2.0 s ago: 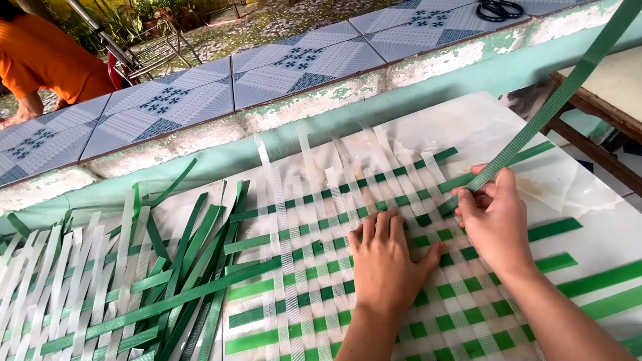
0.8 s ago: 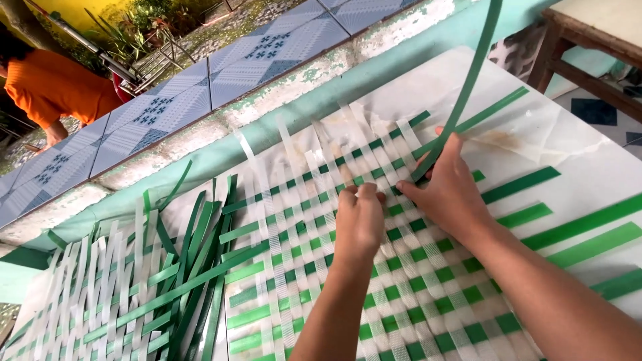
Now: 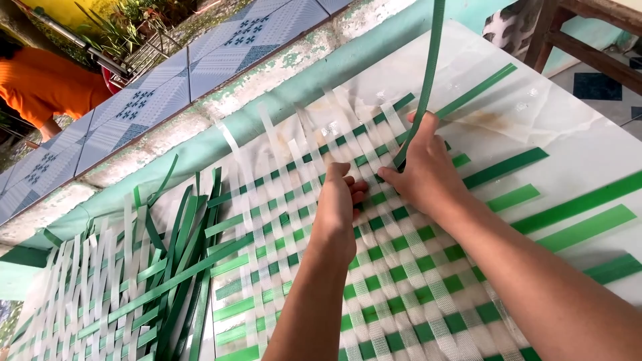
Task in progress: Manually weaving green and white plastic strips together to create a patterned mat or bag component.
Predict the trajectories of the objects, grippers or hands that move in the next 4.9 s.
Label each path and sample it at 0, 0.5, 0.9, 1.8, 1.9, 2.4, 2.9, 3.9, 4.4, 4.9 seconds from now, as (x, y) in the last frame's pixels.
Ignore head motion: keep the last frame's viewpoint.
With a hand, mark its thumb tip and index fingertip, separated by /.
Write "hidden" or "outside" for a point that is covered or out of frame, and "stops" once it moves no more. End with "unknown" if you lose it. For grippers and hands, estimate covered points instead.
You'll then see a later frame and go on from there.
long green plastic strip: (429, 75) (425, 72) (414, 67) (421, 49) (441, 49) (473, 35) (488, 19) (481, 27) (472, 32) (478, 35)
left hand: (347, 163)/(360, 181) (344, 171)/(364, 183) (332, 171)/(355, 185) (352, 183)/(365, 160) (359, 185)/(382, 157) (373, 175)/(393, 159) (394, 179)/(405, 174) (391, 168)/(385, 169) (398, 173)/(394, 181) (398, 172)/(390, 175)
right hand: (385, 170)/(414, 122) (379, 172)/(411, 125) (374, 176)/(406, 126) (371, 176)/(405, 128) (377, 172)/(411, 130) (396, 160)/(418, 132) (410, 148)/(425, 149) (403, 150)/(420, 141) (401, 151)/(418, 149) (395, 160)/(418, 155)

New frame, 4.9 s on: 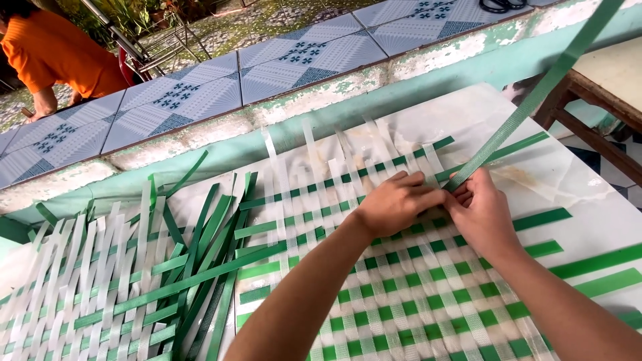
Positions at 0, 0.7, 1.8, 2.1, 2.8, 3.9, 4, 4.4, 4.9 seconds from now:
long green plastic strip: (532, 102) (573, 133) (552, 119) (539, 121) (519, 113) (543, 99) (544, 98) (548, 98) (534, 100)
left hand: (443, 205)/(434, 207) (418, 239)/(402, 210) (420, 238)/(407, 218) (420, 237)/(406, 217) (419, 238)/(406, 218) (417, 239)/(404, 223) (418, 239)/(404, 221) (419, 238)/(406, 220) (419, 237)/(404, 205)
right hand: (436, 194)/(456, 193) (467, 184)/(482, 179) (463, 189)/(465, 178) (448, 194)/(458, 180) (450, 197)/(454, 182) (443, 193)/(449, 186) (444, 192)/(449, 185) (437, 190)/(452, 182) (442, 191)/(453, 181)

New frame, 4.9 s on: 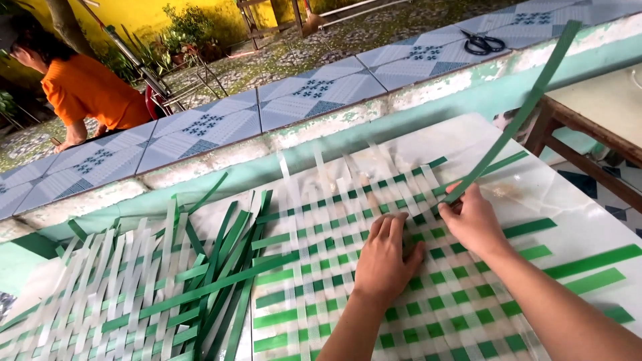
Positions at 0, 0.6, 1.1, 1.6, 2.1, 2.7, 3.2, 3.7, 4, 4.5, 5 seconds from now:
long green plastic strip: (514, 125) (497, 131) (507, 132) (484, 132) (504, 148) (536, 158) (536, 156) (537, 168) (519, 164) (505, 179) (505, 184)
left hand: (421, 244)/(407, 216) (421, 246)/(408, 216) (422, 247)/(406, 216) (423, 247)/(404, 215) (425, 247)/(404, 219) (424, 248)/(401, 216) (424, 248)/(404, 218) (425, 249)/(409, 226) (424, 248)/(409, 226) (422, 251)/(407, 228) (262, 287)/(274, 257)
right hand: (441, 205)/(450, 196) (442, 208)/(448, 198) (444, 208)/(450, 198) (436, 208)/(441, 198) (441, 206)/(444, 204) (470, 200)/(473, 196) (472, 193)/(471, 189) (478, 197)/(504, 176) (484, 194)/(496, 171) (483, 196)/(496, 172) (485, 198)/(502, 177)

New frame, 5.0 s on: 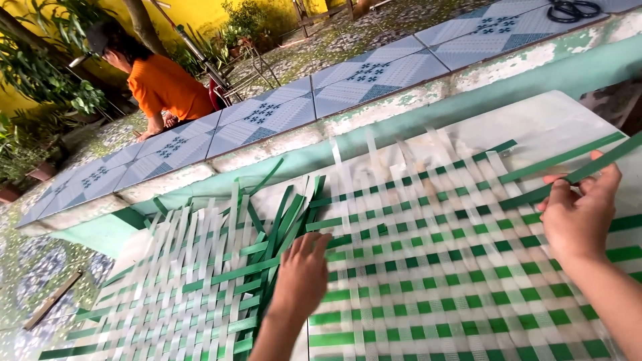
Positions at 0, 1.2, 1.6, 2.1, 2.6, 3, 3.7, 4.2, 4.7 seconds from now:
long green plastic strip: (592, 167) (571, 181) (571, 180) (576, 177) (608, 161) (604, 162) (593, 170) (583, 161) (574, 170)
left hand: (317, 261)/(328, 234) (297, 259)/(325, 244) (300, 256)/(324, 241) (386, 246)/(381, 231) (388, 245)/(384, 232) (388, 246)/(385, 234) (397, 249)/(386, 230) (466, 241)/(439, 207) (470, 238)/(459, 214)
right hand: (565, 183)/(588, 159) (567, 183)/(567, 170) (566, 183)/(581, 159) (564, 182)/(585, 159) (563, 184)/(591, 158) (563, 183)/(587, 157) (557, 183)/(575, 179) (549, 181)/(564, 168) (552, 183)/(566, 168)

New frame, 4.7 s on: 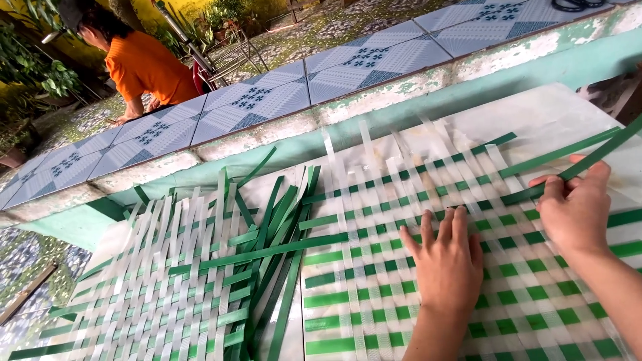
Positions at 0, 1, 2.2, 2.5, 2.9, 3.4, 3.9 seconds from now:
long green plastic strip: (580, 166) (585, 169) (591, 169) (590, 168) (589, 169) (589, 167) (602, 161)
left hand: (472, 237)/(461, 211) (473, 237)/(469, 219) (471, 236)/(464, 218) (472, 237)/(467, 216) (473, 237)/(467, 215) (473, 237)/(469, 216) (371, 234)/(368, 211)
right hand: (557, 180)/(571, 164) (561, 181)/(586, 165) (563, 182)/(585, 167) (567, 183)/(588, 170) (567, 183)/(589, 166) (559, 182)/(584, 163) (560, 183)/(584, 175)

